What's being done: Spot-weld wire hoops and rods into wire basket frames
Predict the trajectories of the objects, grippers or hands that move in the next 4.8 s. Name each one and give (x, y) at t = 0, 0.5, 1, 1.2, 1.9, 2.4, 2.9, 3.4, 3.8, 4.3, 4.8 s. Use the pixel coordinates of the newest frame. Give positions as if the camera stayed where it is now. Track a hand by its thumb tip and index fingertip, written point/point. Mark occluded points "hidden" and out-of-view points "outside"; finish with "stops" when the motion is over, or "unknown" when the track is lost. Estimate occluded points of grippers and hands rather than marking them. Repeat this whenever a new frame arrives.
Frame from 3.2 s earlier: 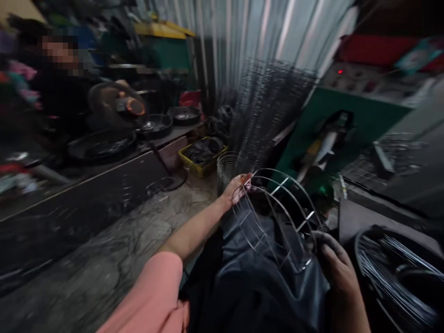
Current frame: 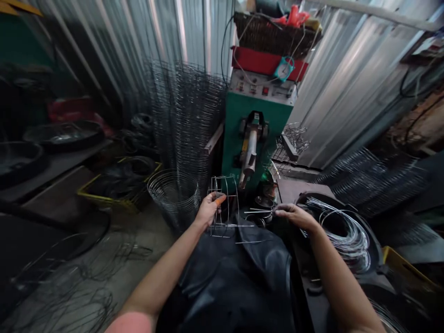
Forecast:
round wire basket frame: (224, 206) (229, 203) (229, 202) (229, 203) (229, 203) (229, 203) (230, 203) (231, 200) stops
pair of U-shaped wire hoops: (258, 216) (256, 193) (253, 190) (253, 190) (253, 188) (257, 192) (258, 192) (258, 192) (251, 191) (252, 188) (251, 187)
left hand: (228, 196)/(223, 196) (232, 192)/(228, 193) (233, 190)/(228, 192) (233, 191)/(229, 191) (234, 189)/(229, 191) (235, 189)/(228, 190) (234, 189)/(228, 190) (233, 189)/(228, 190) (234, 187)/(229, 189) (235, 184)/(229, 187) (235, 182)/(229, 184)
right hand: (276, 211)/(274, 214) (265, 197)/(263, 197) (261, 193)/(259, 194) (260, 192)/(258, 194) (260, 190)/(258, 192) (270, 195)/(266, 194) unknown

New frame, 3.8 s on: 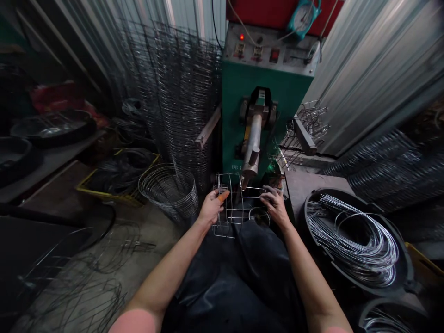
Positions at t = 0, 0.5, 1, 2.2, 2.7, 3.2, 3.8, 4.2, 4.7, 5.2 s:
round wire basket frame: (228, 205) (230, 202) (229, 202) (227, 208) (211, 238) (226, 260) (226, 244) (241, 252) (236, 240) (235, 221)
pair of U-shaped wire hoops: (255, 193) (255, 190) (254, 188) (254, 202) (264, 221) (278, 232) (276, 226) (277, 234) (266, 229) (260, 206)
left hand: (232, 192)/(226, 192) (233, 188)/(227, 189) (234, 184)/(227, 185) (231, 200)/(226, 198) (204, 219)/(203, 216) (194, 229)/(203, 222) (195, 218)/(200, 217) (228, 266)/(229, 236) (235, 242)/(226, 230) (236, 210)/(226, 207)
right hand: (262, 198)/(259, 199) (262, 193)/(260, 194) (262, 190)/(260, 191) (263, 208)/(262, 208) (299, 239)/(295, 239) (299, 236)/(296, 238) (263, 275)/(253, 271) (284, 229)/(274, 224) (274, 218)/(276, 215) (262, 195)/(266, 195)

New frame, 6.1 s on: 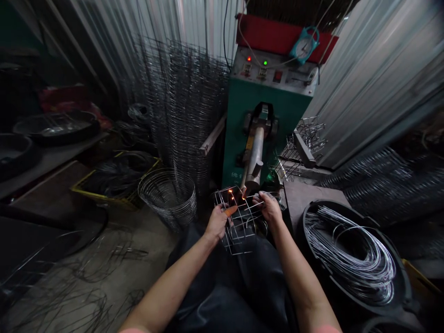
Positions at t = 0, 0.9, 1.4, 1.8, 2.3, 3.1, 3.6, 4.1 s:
round wire basket frame: (236, 220) (233, 213) (232, 211) (232, 211) (229, 222) (226, 235) (229, 220) (230, 218)
pair of U-shaped wire hoops: (255, 207) (254, 199) (254, 198) (254, 197) (250, 211) (259, 222) (257, 205) (258, 202)
left hand: (238, 206)/(228, 205) (233, 202)/(223, 199) (233, 198)/(223, 196) (233, 198)/(223, 196) (229, 216)/(222, 208) (228, 226)/(221, 216) (235, 207)/(225, 201) (235, 206)/(226, 200)
right hand: (259, 192)/(261, 194) (261, 183)/(261, 190) (259, 180)/(259, 187) (259, 181)/(260, 187) (263, 201)/(259, 202) (274, 218)/(276, 214) (269, 201)/(268, 201) (270, 200)/(270, 201)

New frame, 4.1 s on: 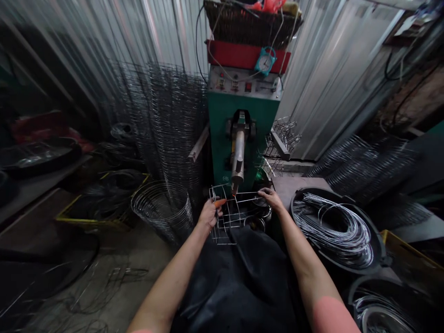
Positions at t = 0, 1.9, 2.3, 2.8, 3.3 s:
round wire basket frame: (225, 215) (232, 288) (232, 307) (233, 304) (237, 295)
pair of U-shaped wire hoops: (248, 197) (242, 204) (234, 208) (233, 208) (235, 202)
right hand: (259, 193)/(259, 195) (253, 204)/(250, 203) (246, 206)/(243, 206) (246, 207)/(242, 202) (246, 203)/(242, 199)

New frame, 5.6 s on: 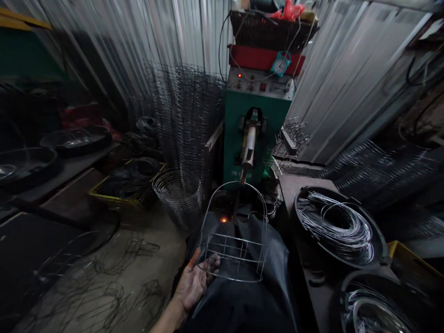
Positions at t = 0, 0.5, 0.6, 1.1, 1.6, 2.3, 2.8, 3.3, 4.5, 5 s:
round wire basket frame: (234, 254) (228, 263) (224, 261) (225, 229) (217, 219) (222, 210) (221, 209) (220, 208) hidden hidden
pair of U-shaped wire hoops: (236, 191) (229, 193) (233, 193) (250, 202) (243, 195) (243, 186) (243, 186) (237, 187) hidden hidden
short curved wire piece: hidden hidden hidden (306, 243) (246, 201) (246, 193) (248, 194) (243, 195) hidden hidden
left hand: (201, 254)/(213, 255) (198, 263)/(198, 262) (201, 263)/(200, 261) (224, 236)/(214, 230) (215, 225)/(209, 221) (219, 212)/(213, 210) (220, 207)/(213, 206) (218, 205)/(212, 204) unknown

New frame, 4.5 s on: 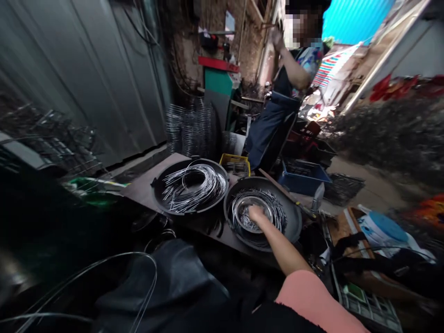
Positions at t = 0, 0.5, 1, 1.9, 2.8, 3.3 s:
pair of U-shaped wire hoops: hidden hidden (86, 282) (27, 327) outside outside
small metal wire clip: hidden hidden hidden (43, 308) outside (6, 332)
right hand: (245, 213)/(247, 213) (252, 218)/(255, 218) (258, 213)/(258, 214) (33, 312)/(63, 308) outside (3, 326)/(29, 327)

